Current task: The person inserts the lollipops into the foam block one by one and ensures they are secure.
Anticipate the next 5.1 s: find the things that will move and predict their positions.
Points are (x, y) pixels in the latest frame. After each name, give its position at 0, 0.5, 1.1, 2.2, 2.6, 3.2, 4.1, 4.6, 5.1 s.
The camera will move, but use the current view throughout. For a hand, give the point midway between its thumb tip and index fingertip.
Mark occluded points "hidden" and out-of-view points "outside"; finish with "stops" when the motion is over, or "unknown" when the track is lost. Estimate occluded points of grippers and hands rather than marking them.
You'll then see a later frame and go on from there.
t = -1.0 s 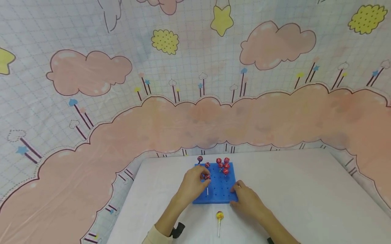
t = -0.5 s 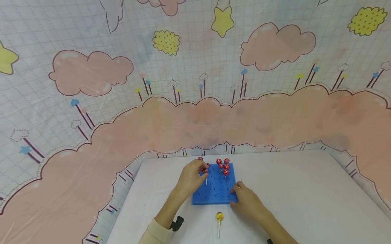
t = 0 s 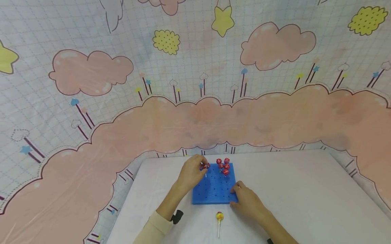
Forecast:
left hand: (203, 167) (202, 163) (203, 163) (203, 165) (203, 166) (202, 166) (216, 188) (219, 208) (219, 214)

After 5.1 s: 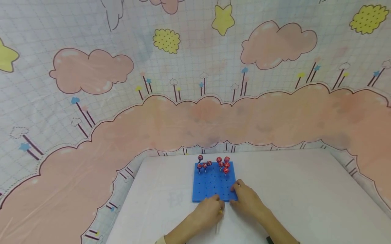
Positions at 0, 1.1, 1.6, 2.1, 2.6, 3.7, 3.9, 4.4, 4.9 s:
yellow lollipop: (219, 216) (219, 203) (213, 190) (208, 182) (206, 178) (203, 172) stops
left hand: (219, 213) (218, 204) (213, 190) (207, 183) (205, 178) (201, 172) stops

